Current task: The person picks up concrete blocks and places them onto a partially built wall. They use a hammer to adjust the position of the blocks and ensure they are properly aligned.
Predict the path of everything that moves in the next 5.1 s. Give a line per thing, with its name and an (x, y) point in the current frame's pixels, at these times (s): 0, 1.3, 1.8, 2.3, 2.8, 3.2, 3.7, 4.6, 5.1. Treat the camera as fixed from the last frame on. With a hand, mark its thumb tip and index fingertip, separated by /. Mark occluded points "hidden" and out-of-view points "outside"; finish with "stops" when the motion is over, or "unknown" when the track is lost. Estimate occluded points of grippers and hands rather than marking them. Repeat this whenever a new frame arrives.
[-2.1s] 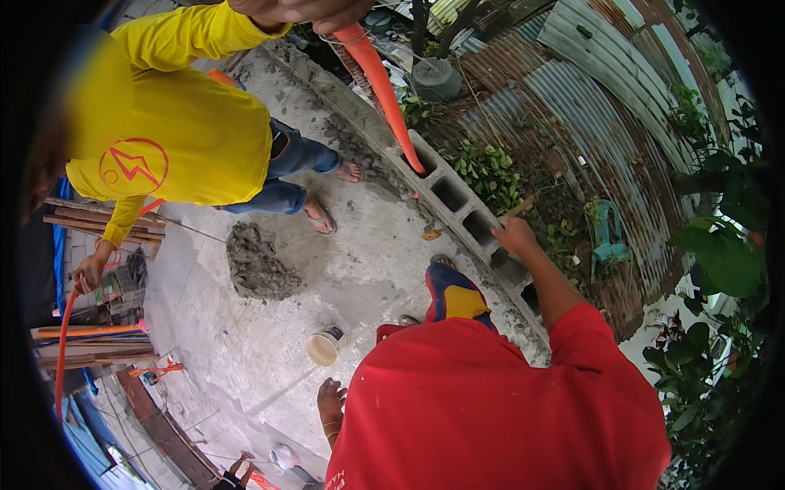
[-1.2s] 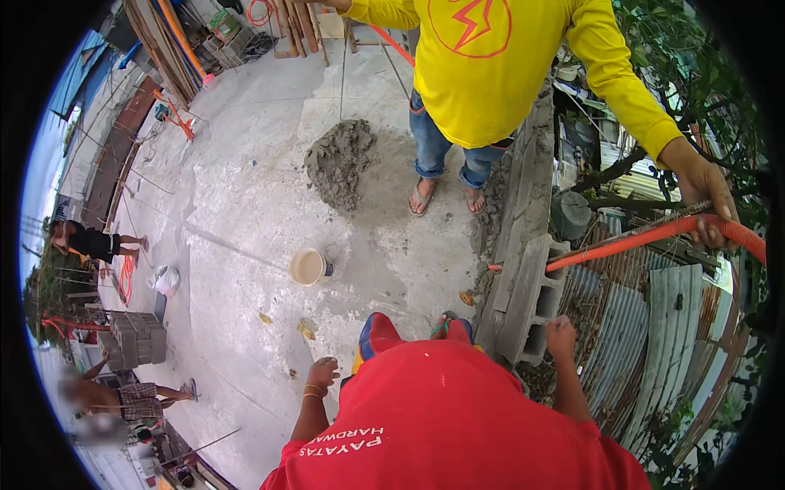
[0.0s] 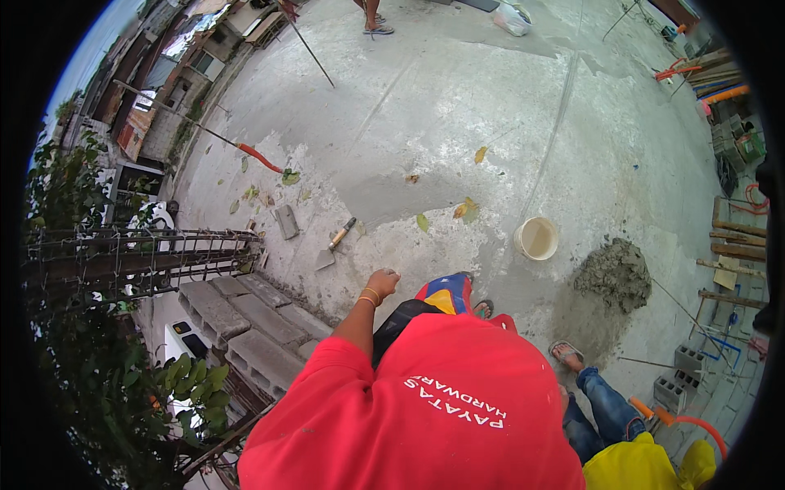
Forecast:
left hand: (399, 274)/(398, 276) (352, 300)/(346, 301) (354, 242)/(353, 240) (409, 208)/(407, 208) (428, 190)/(425, 187) (409, 190)/(408, 189) (350, 230)/(349, 232) (390, 185)/(389, 187) (386, 100)/(384, 104)
right hand: (552, 384)/(548, 387) (551, 310)/(550, 311) (505, 365)/(501, 369) (475, 410)/(468, 411) (447, 390)/(439, 390) (451, 395)/(447, 396) (526, 320)/(524, 323) (563, 160)/(563, 166) (544, 103)/(545, 110)

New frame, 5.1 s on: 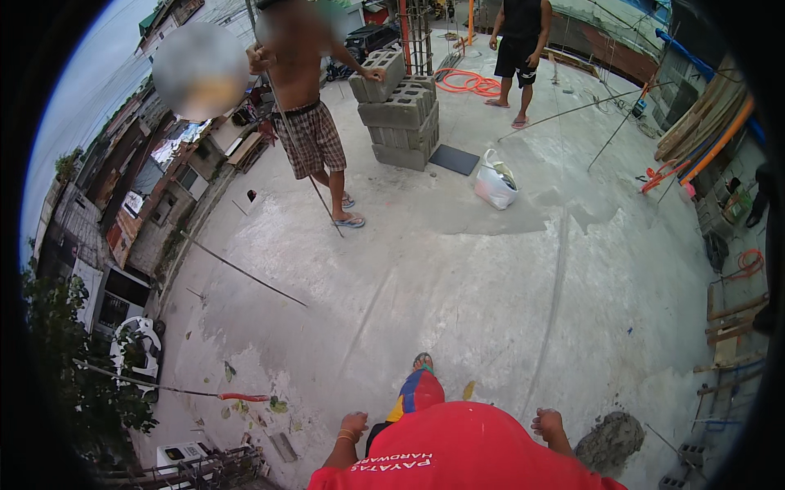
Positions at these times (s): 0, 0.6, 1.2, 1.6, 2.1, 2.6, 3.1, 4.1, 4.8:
gray hollow concrete block: (384, 75) (384, 75) (384, 75) (384, 75) (384, 75) (385, 80) (394, 78) (403, 81) (420, 60)
left hand: (367, 418)/(366, 416) (370, 291)/(368, 293) (380, 172)/(377, 178) (388, 82)/(385, 80) (393, 69)/(386, 67) (385, 82)/(378, 78) (402, 79)/(394, 76) (372, 79)/(367, 74) (369, 69)/(363, 70)
right hand: (537, 410)/(537, 414) (527, 309)/(527, 316) (495, 161)/(496, 169) (482, 176)/(483, 182) (484, 161)/(482, 164) (466, 144)/(466, 150) (442, 106)/(444, 110) (403, 79)/(410, 81) (434, 50)/(441, 52)

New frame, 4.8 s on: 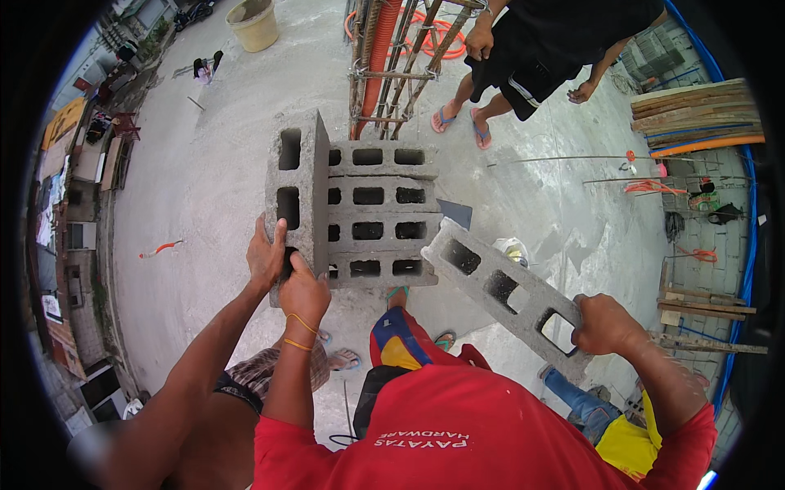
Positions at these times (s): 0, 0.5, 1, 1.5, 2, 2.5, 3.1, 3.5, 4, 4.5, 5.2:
gray hollow concrete block: (509, 292) (518, 392) (479, 397) (456, 415) (469, 445) (449, 471) (458, 480) outside outside outside (567, 482)
gray hollow concrete block: (298, 196) (316, 196) (336, 207) (344, 235) (515, 376) (557, 400) (567, 449) (559, 467) (577, 473) (587, 473) (593, 450)
left hand: (291, 230)/(267, 221) (329, 258)/(303, 248) (351, 250)/(322, 242) (367, 216)/(352, 207) (523, 374)/(525, 359) (555, 401)/(558, 392) (567, 450)/(569, 444) (559, 467)/(561, 461) (576, 474)/(577, 469) (585, 475)/(588, 469) (591, 455)/(592, 450)
right hand: (578, 334)/(582, 317) (523, 433)/(528, 430) (463, 450)/(461, 452) (444, 444)/(441, 445) (460, 473)/(456, 471) outside outside outside outside outside outside

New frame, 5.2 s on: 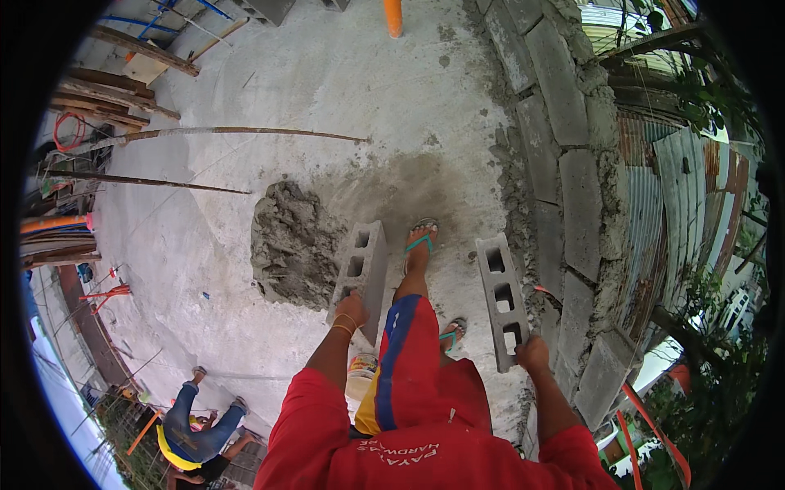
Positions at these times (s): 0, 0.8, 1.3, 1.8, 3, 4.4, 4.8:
gray hollow concrete block: (503, 300) (509, 302) (533, 325) (571, 372) (514, 377) (684, 304) (659, 288)
gray hollow concrete block: (362, 276) (364, 238) stops
left hand: (363, 308)/(353, 296) (354, 224)/(351, 218) (488, 271)/(493, 264) (523, 264)/(539, 276) (485, 388)/(459, 385) (693, 288)/(690, 272) (667, 281)/(664, 266)
right hand: (521, 349)/(530, 342) (531, 349)/(538, 353) (574, 378)/(551, 376) (613, 445)/(591, 435) (614, 378)/(610, 353) (675, 358)/(674, 349) (651, 343)/(651, 333)

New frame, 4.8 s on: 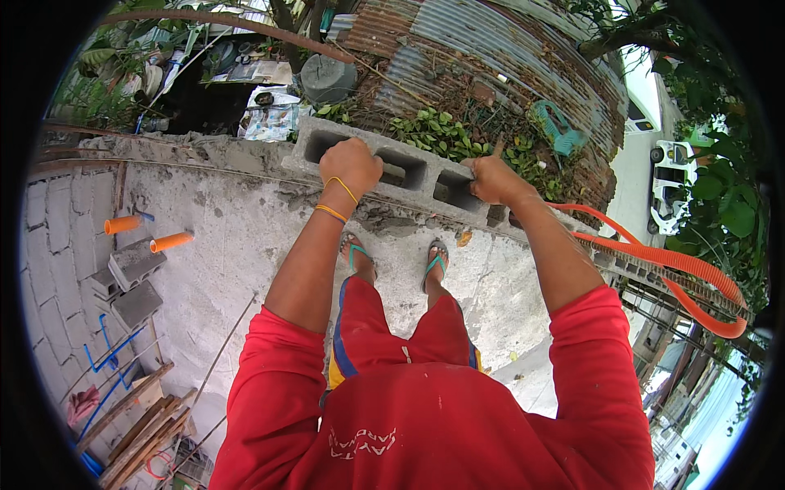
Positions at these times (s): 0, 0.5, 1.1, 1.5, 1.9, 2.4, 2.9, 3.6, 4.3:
gray hollow concrete block: (392, 167) (395, 173) (399, 171) (402, 170) (401, 170) (399, 172) (400, 175) (392, 180) (388, 183)
left hand: (379, 161)/(358, 162) (382, 165)/(365, 166) (381, 164)/(368, 165) (301, 192)/(311, 190) (323, 180)/(327, 178) (357, 203)/(361, 202) (324, 177)/(311, 172) (302, 159)/(321, 150) (304, 160)/(316, 154)

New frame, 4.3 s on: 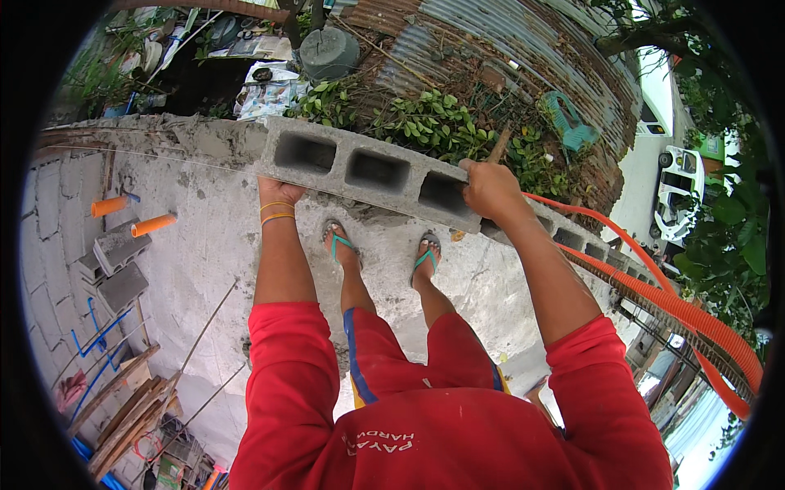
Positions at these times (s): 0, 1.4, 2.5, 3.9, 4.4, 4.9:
gray hollow concrete block: (372, 171) (375, 164) (325, 240) stops
gray hollow concrete block: (277, 345) (277, 345) (277, 345) (277, 341) (274, 330) (279, 314)
left hand: (273, 144)/(287, 137) (284, 232)/(288, 229) (330, 398)/(332, 393) (287, 349)/(283, 349) (274, 333)/(269, 338) (306, 338)/(305, 341)
right hand: (471, 188)/(466, 172) (465, 182)/(470, 161) (297, 369)/(298, 359) (270, 334)/(274, 307) (269, 323)/(267, 314) (286, 309)/(287, 303)

